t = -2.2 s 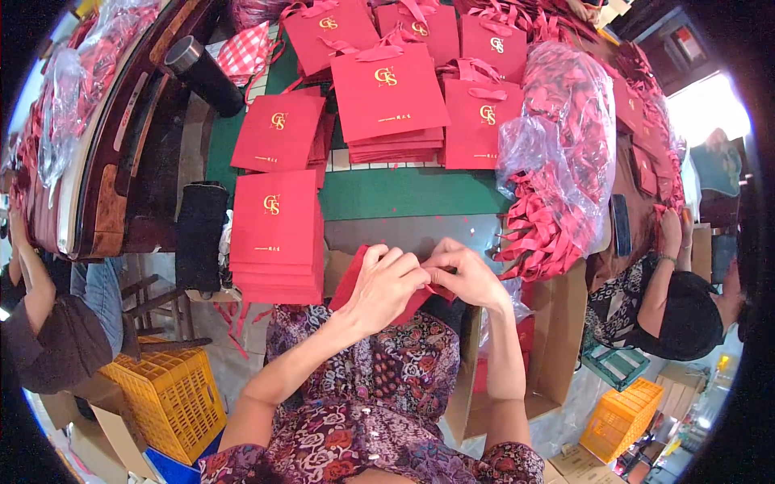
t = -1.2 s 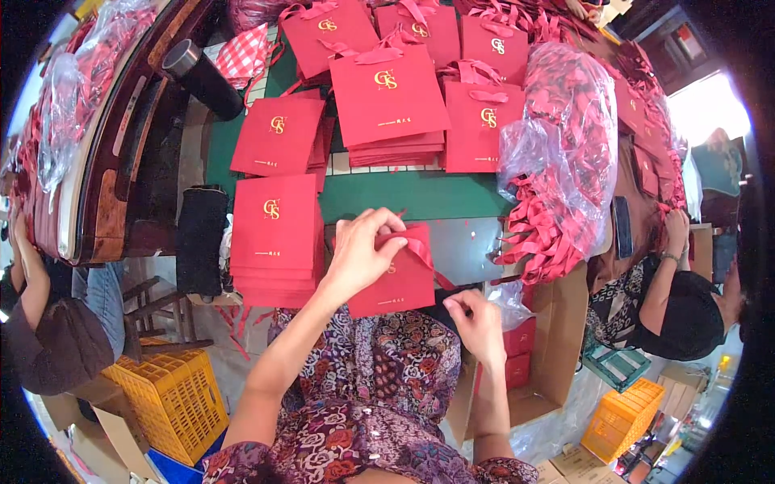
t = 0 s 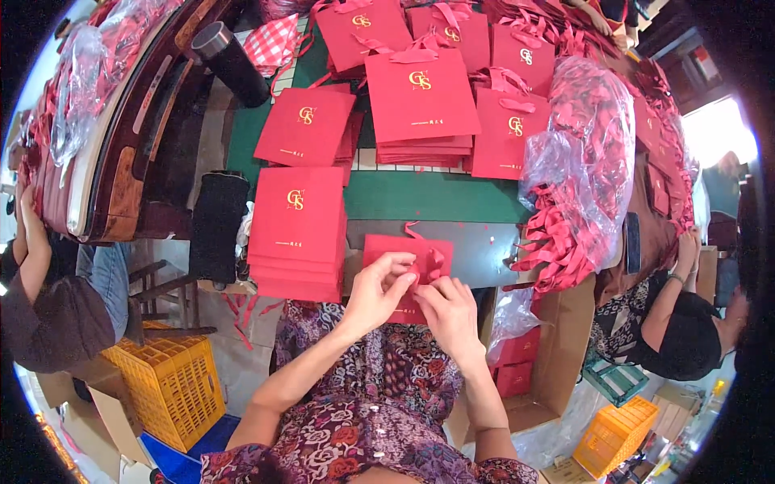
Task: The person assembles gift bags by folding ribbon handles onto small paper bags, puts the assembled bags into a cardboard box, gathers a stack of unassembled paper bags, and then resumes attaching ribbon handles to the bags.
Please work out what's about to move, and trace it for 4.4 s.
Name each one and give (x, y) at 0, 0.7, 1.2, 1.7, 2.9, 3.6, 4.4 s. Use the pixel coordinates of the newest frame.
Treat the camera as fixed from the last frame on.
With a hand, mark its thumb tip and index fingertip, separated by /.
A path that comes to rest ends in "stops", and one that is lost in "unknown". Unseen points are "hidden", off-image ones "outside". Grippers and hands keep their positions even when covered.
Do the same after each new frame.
small red paper gift bag: (409, 273) (408, 279) (416, 284) (418, 288) (432, 304) stops
red ribbon handle: (429, 266) (437, 266) (436, 254) (433, 251) (429, 298) (427, 261) (441, 261)
left hand: (411, 276)/(409, 259) (392, 275)/(392, 249) (402, 273)/(402, 242) (405, 264)/(406, 254) (427, 299)/(427, 295) (425, 273)/(413, 265) (434, 260)/(427, 258)
right hand: (420, 298)/(420, 288) (429, 276)/(429, 274) (424, 265)/(430, 265) (421, 269)/(428, 271) (439, 286)/(434, 283) (438, 259)/(447, 258) (448, 257)/(447, 249)

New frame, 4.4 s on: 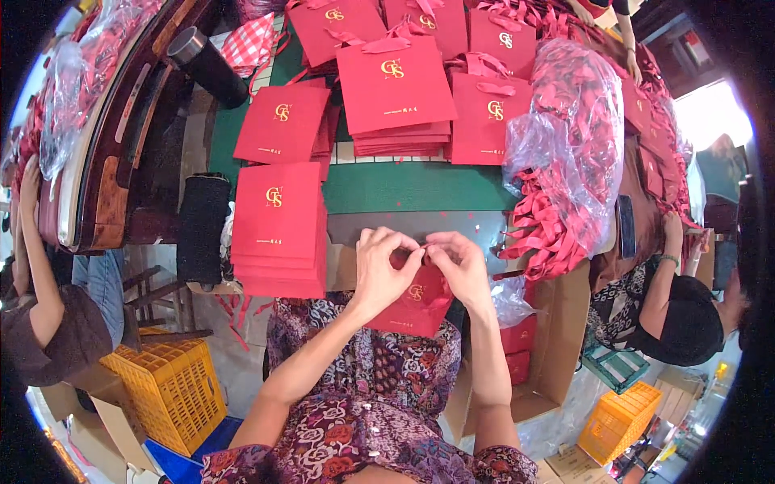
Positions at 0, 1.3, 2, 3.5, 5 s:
small red paper gift bag: (414, 300) (426, 334) (416, 236) (411, 276) (390, 281)
red ribbon handle: (426, 252) (458, 263) (425, 180) (425, 200) (425, 200)
red ribbon handle: hidden hidden hidden (478, 267) (442, 273)
left hand: (418, 252)/(412, 249) (407, 322)/(407, 292) (417, 258)/(420, 230) (415, 258)/(415, 233) (424, 275)/(425, 271)
right hand: (433, 248)/(432, 240) (478, 231)/(473, 229) (512, 268)/(515, 264) (419, 272)/(425, 268) (432, 263)/(429, 261)

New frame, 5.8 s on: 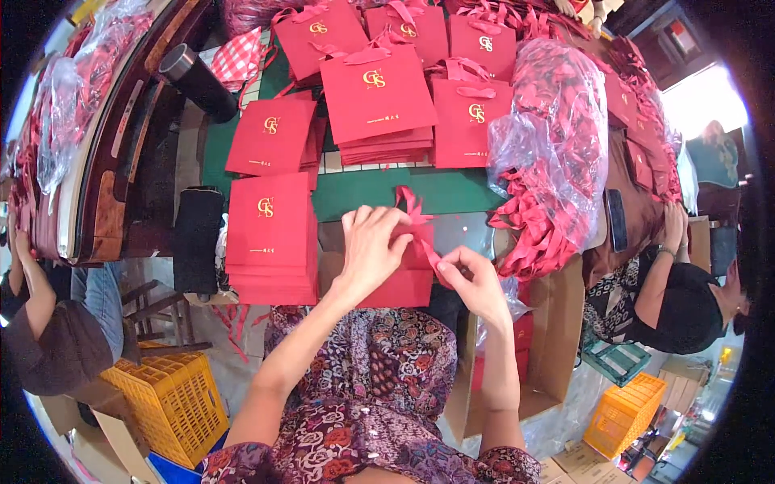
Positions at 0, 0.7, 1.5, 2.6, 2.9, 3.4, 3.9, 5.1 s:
small red paper gift bag: (400, 272) (395, 254) (395, 254) (382, 282) (386, 293) (399, 300) (404, 297) (406, 289)
red ribbon handle: (408, 201) (408, 201) (408, 201) (408, 201) (408, 201) (408, 201) hidden (417, 217)
red ribbon handle: (430, 252) (432, 260) (438, 246) (426, 240) (431, 246) (409, 281) (421, 290) (417, 244)
left hand: (407, 238)/(405, 225) (424, 292)/(425, 279) (389, 274)/(387, 253) (375, 243)/(376, 239) (390, 252)/(387, 248) (394, 270)/(392, 266) (398, 270)/(393, 268) (406, 241)/(397, 239)
right hand: (439, 265)/(443, 268) (447, 224)/(449, 225) (393, 287)/(393, 270) (387, 253)/(395, 254) (397, 262)/(403, 257) (406, 257)/(408, 255) (401, 235)/(400, 238) (432, 232)/(434, 228)

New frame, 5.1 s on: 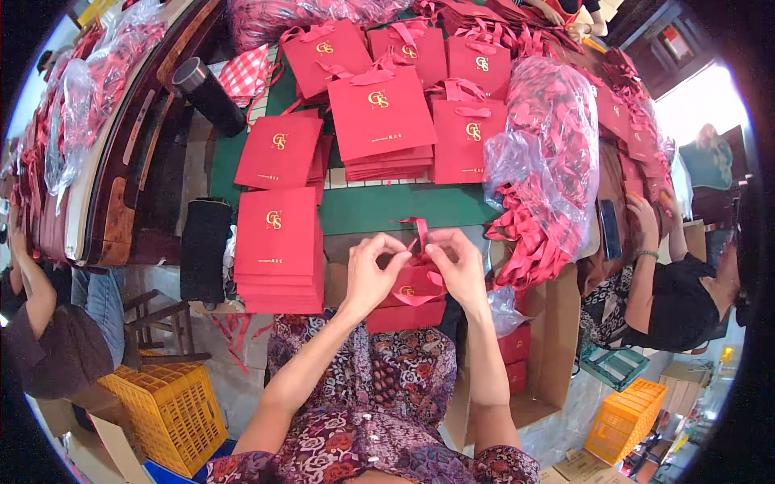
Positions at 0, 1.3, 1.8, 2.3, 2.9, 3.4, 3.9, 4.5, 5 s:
small red paper gift bag: (408, 298) (410, 311) (382, 305) (366, 253) (366, 254) (371, 253) (318, 224) (289, 159) (291, 140)
red ribbon handle: (419, 230) (429, 258) (371, 233) (357, 196) (365, 187) (371, 189) (327, 150) (284, 114) (282, 112)
red ribbon handle: (418, 257) (423, 282) (391, 265) (364, 210) (365, 214) (371, 214) (308, 184) (291, 128) (285, 122)
stack of flat red paper bags: (281, 152) (281, 152) (281, 152) (281, 152) (294, 152) (278, 143) (224, 157) (184, 200) (237, 209)
left hand: (407, 253)/(399, 252) (406, 320)/(393, 277) (376, 306)/(355, 270) (290, 207)/(280, 190) (282, 154)/(268, 160) (264, 140)/(265, 137) (202, 168)/(204, 157) (171, 218)/(168, 200) (216, 214)/(219, 198)
right hand: (432, 245)/(434, 241) (450, 238)/(445, 237) (454, 236)/(450, 226) (411, 264)/(413, 243) (406, 263)/(409, 246) (410, 263)/(410, 247) (365, 224)/(362, 204) (327, 163)/(334, 149) (313, 212)/(314, 183)

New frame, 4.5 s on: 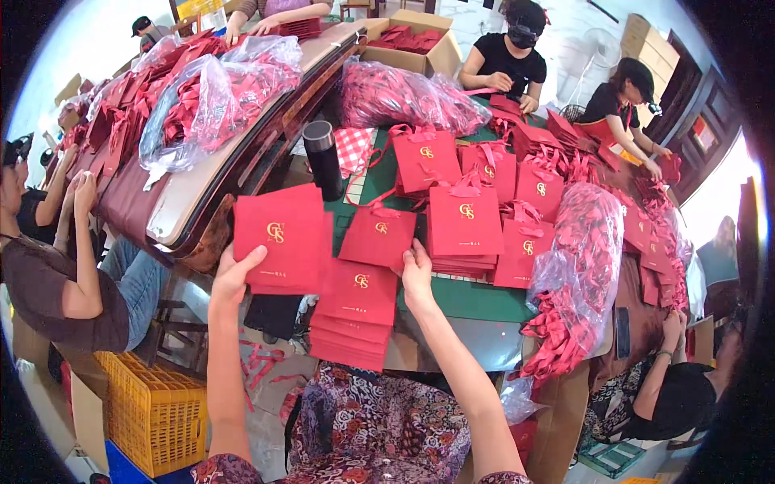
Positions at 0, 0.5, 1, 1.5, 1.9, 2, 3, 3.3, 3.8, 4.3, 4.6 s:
small red paper gift bag: (378, 237) (389, 221) stops
stack of flat red paper bags: (282, 240) (328, 265) (348, 273) (362, 285) (371, 261) stops
small red paper gift bag: hidden hidden hidden (361, 272) (350, 265) (349, 267) (439, 345) stops
red ribbon handle: hidden hidden hidden hidden hidden hidden (494, 314) (508, 328) (510, 328) (487, 339) (481, 346)
left hand: (264, 250)/(260, 232) (308, 262)/(308, 249) (328, 265)/(326, 255) (352, 276)/(340, 259) (331, 266)/(327, 254) (326, 267)/(326, 253) (420, 344)/(409, 318) (426, 360)/(410, 321) (438, 372)/(440, 334) (469, 357)/(467, 339) (461, 347)/(468, 346)
right hand: (405, 249)/(411, 238) (387, 287)/(393, 263) (382, 326)/(389, 301) (452, 352)/(451, 343) (478, 366)/(478, 359) (496, 374)/(497, 368) (493, 323)/(496, 316) (509, 343)/(509, 338) (511, 336)/(516, 338) (490, 344)/(491, 345) (484, 356)/(485, 359)

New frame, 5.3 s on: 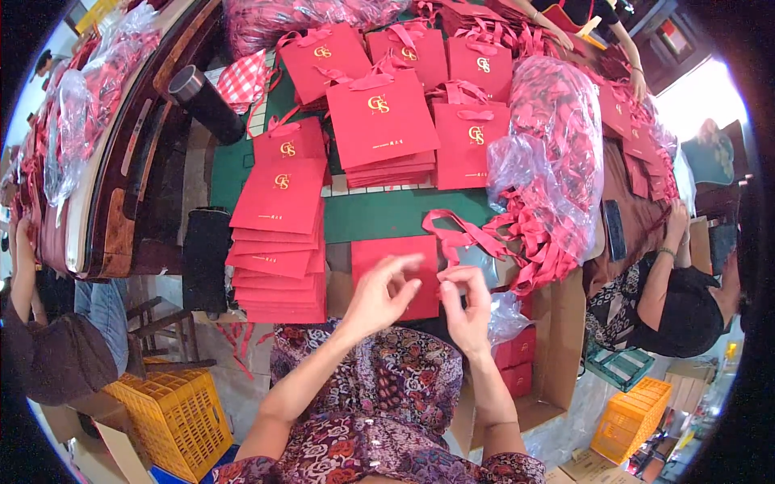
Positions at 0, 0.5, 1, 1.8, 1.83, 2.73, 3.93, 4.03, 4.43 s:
small red paper gift bag: (395, 273) (403, 285) (405, 294) (394, 302) (394, 303) (410, 307) (402, 291) (398, 290) (394, 292)
red ribbon handle: (449, 257) (444, 243) (436, 248) (420, 272) (421, 271) (428, 260) (425, 263) (423, 257) (419, 254)
left hand: (415, 281)/(416, 256) (406, 271)/(401, 239) (401, 272)/(409, 255) (410, 275)/(400, 265) (409, 276)/(399, 265) (422, 293)/(415, 286) (402, 259)/(408, 244) (385, 259)/(397, 237) (379, 280)/(374, 247)
right hand: (445, 282)/(447, 277) (425, 259)/(428, 254) (422, 263)/(427, 261) (420, 283)/(424, 269) (421, 282)/(424, 268) (441, 232)/(438, 230) (434, 287)/(425, 275) (415, 284)/(411, 272) (392, 276)/(404, 272)

